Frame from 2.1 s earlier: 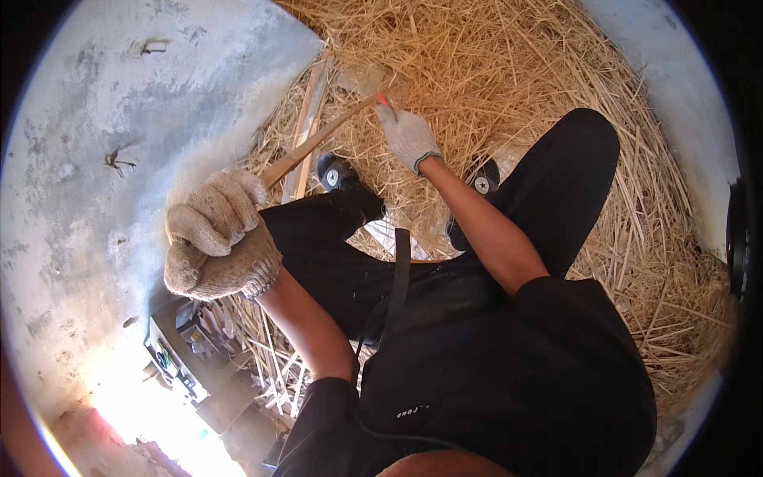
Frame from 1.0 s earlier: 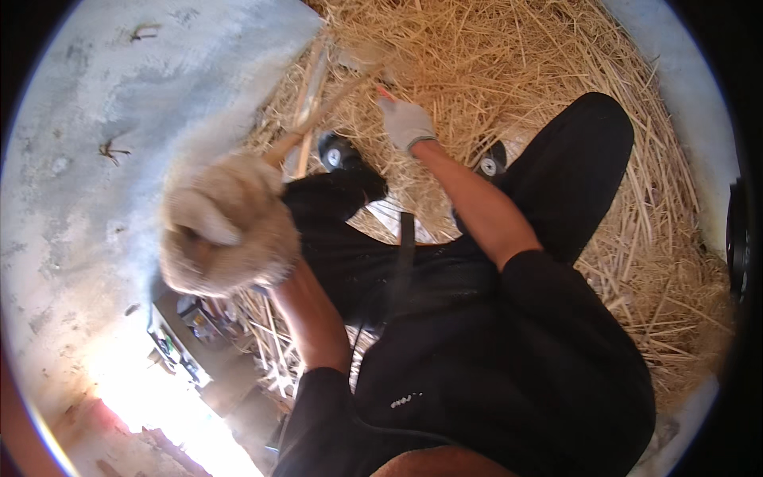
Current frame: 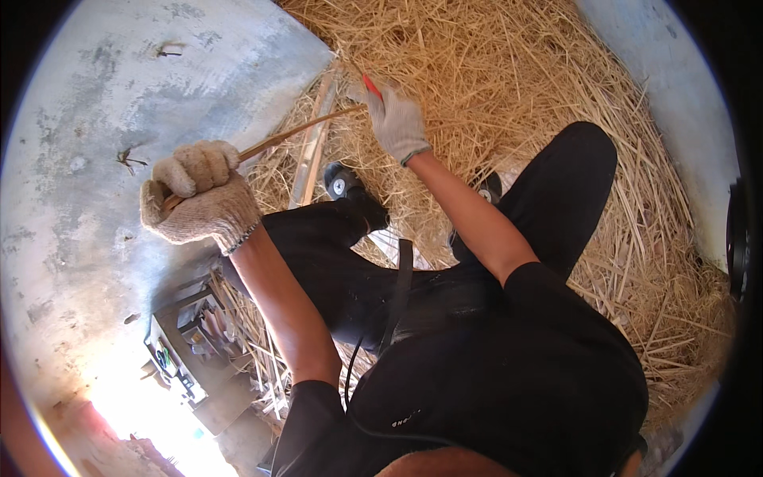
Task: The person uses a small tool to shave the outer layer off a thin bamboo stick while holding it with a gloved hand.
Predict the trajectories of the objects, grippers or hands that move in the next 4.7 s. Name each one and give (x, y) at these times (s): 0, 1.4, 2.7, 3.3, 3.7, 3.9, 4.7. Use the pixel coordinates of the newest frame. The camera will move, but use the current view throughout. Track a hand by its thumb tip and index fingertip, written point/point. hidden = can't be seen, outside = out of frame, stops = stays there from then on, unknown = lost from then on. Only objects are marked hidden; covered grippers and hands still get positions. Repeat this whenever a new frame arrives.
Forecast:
thin bamboo strip: (292, 131) (315, 129) (303, 141) (312, 151) stops
red utility knife: (371, 86) (402, 106) (360, 138) (362, 151) (369, 142) (357, 149) (374, 141)
left hand: (144, 188)/(186, 202) (139, 202)/(226, 192) (177, 228)/(191, 164) (241, 178)/(202, 186) (171, 178)/(192, 179) (185, 186)/(205, 180) (187, 175)/(207, 164)
right hand: (372, 98)/(382, 105) (412, 121)/(424, 121) (362, 161)/(376, 158) (364, 170)/(379, 169) (372, 160)/(387, 160) (369, 161)/(387, 164) (376, 156)/(396, 158)

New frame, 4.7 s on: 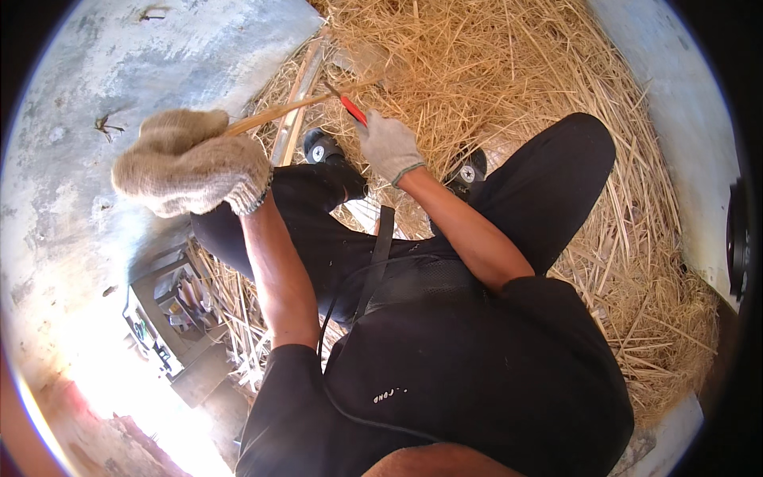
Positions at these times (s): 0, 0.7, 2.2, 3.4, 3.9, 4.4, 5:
thin bamboo strip: (277, 112) (280, 107) (293, 116) (261, 110) (260, 86) (253, 92) (245, 118)
red utility knife: (353, 110) (347, 103) (385, 107) (374, 83) (381, 83) (400, 108) (322, 115)
left hand: (150, 140)/(173, 129) (179, 133)/(186, 112) (266, 116)/(257, 113) (160, 120)/(189, 100) (129, 64)/(168, 53) (145, 77)/(165, 75) (195, 113)/(184, 124)
right hand: (354, 125)/(375, 128) (349, 123)/(367, 121) (388, 112)/(398, 117) (388, 85)/(385, 110) (375, 98)/(392, 105) (393, 117)/(403, 124) (323, 131)/(334, 133)

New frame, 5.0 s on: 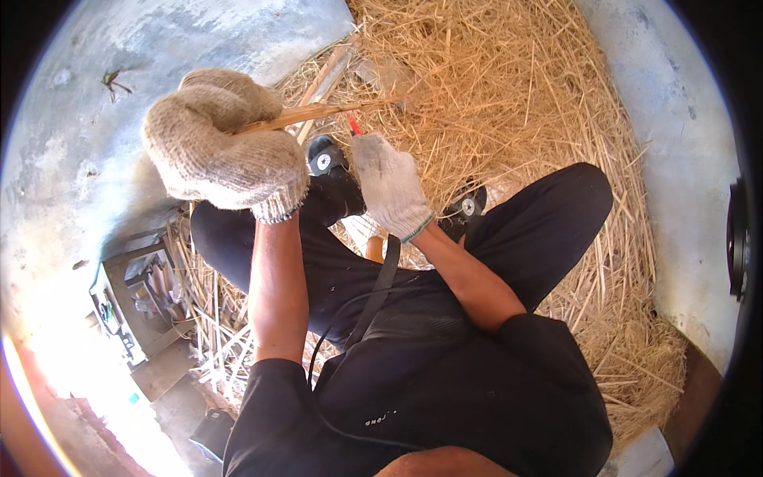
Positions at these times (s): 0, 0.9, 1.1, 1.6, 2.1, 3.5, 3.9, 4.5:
thin bamboo strip: (310, 112) (341, 101) (331, 102) (344, 102) (353, 91) (377, 88) (364, 96) (317, 106)
red utility knife: (355, 126) (405, 128) (369, 105) (363, 108) (367, 101) (376, 93) (377, 113) (392, 108)
left hand: (254, 90)/(232, 98) (257, 99)/(239, 57) (230, 83)/(216, 85) (205, 93)/(234, 104) (155, 110)/(229, 110) (126, 151)/(272, 101) (163, 143)/(233, 91) (155, 73)/(157, 82)
right hand: (357, 143)/(361, 147) (406, 133)/(409, 147) (370, 122)/(371, 122) (363, 125)/(367, 130) (367, 116)/(369, 129) (375, 109)/(377, 119) (376, 123)/(378, 132) (389, 120)/(391, 128)

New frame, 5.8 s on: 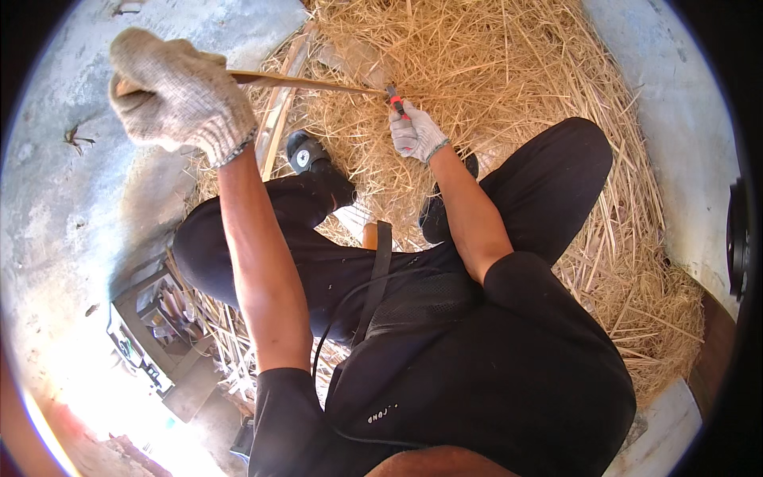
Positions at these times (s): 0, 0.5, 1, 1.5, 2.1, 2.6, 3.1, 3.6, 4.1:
thin bamboo strip: (292, 82) (265, 74) (264, 78) (260, 78) (273, 85) (260, 85) (226, 93) (262, 92) (269, 98)
red utility knife: (397, 104) (393, 95) (381, 56) (409, 83) (406, 104) (383, 53) (377, 60) (373, 112) (331, 86)
left hand: (131, 54)/(151, 65) (90, 61)/(125, 66) (89, 72)/(116, 83) (72, 77)/(114, 92) (85, 60)/(126, 82) (90, 72)/(122, 82) (54, 163)/(90, 131) (105, 75)/(154, 81) (132, 138)/(151, 115)
right hand: (405, 99)/(399, 116) (403, 90)/(392, 106) (381, 61)/(393, 73) (418, 76)/(406, 98) (402, 91)/(407, 120) (387, 60)/(397, 72) (387, 50)/(370, 87) (373, 126)/(389, 126) (338, 107)/(344, 122)

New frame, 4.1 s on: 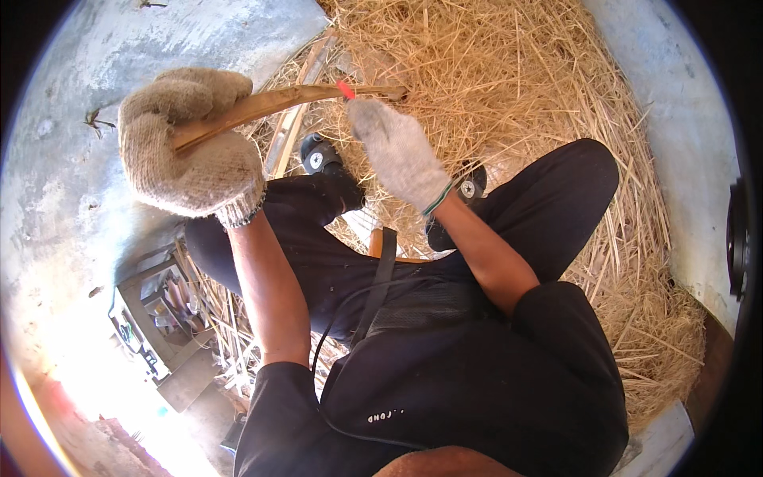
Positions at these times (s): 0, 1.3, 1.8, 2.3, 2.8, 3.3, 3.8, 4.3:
thin bamboo strip: (288, 97) (304, 98) (320, 104) (328, 103) (317, 109) (325, 103) (331, 100) (314, 115)
red utility knife: (347, 91) (397, 73) (378, 103) (395, 110) (401, 63) (411, 99) (390, 112) (365, 85)
left hand: (162, 119)/(180, 102) (69, 179)/(163, 155) (79, 171)/(193, 155) (87, 164)/(207, 143) (93, 161)/(207, 148) (129, 181)/(174, 130) (135, 196)/(204, 139) (99, 207)/(197, 170)
right hand: (352, 110)/(357, 126) (397, 76)/(394, 106) (384, 106)/(377, 137) (391, 121)/(406, 129) (396, 77)/(394, 99) (419, 90)/(403, 115) (393, 125)/(401, 151) (365, 110)/(361, 127)

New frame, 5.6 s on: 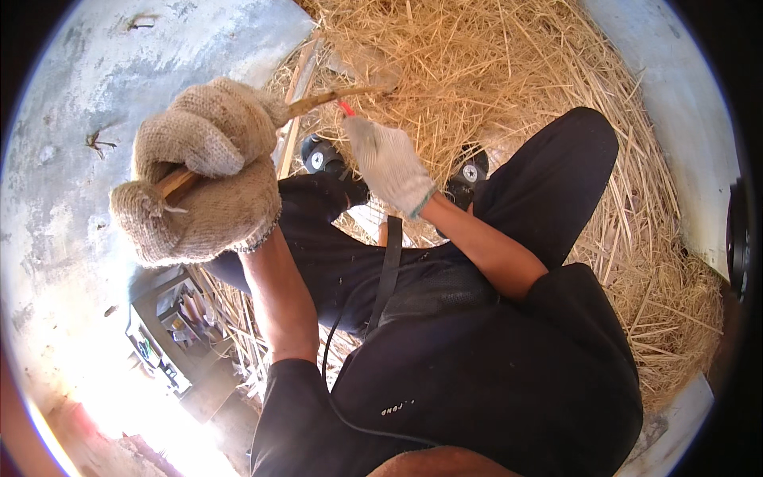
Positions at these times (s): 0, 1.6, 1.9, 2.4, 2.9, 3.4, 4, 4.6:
thin bamboo strip: (310, 103) (300, 111) (309, 99) (310, 106) (309, 109) (309, 112) (310, 104) (356, 109)
red utility knife: (347, 109) (369, 109) (374, 97) (349, 106) (354, 106) (338, 118) (387, 90) (378, 103)
left hand: (112, 220)/(214, 165) (113, 221)/(214, 165) (117, 204)/(213, 147) (127, 227)/(198, 149) (133, 223)/(219, 174) (132, 217)/(215, 163) (121, 222)/(223, 176) (172, 279)/(279, 210)
right hand: (352, 123)/(353, 138) (372, 115)/(378, 129) (373, 108)/(384, 125) (353, 120)/(364, 143) (357, 121)/(367, 144) (337, 138)/(346, 147) (370, 122)/(387, 117) (376, 108)/(386, 137)

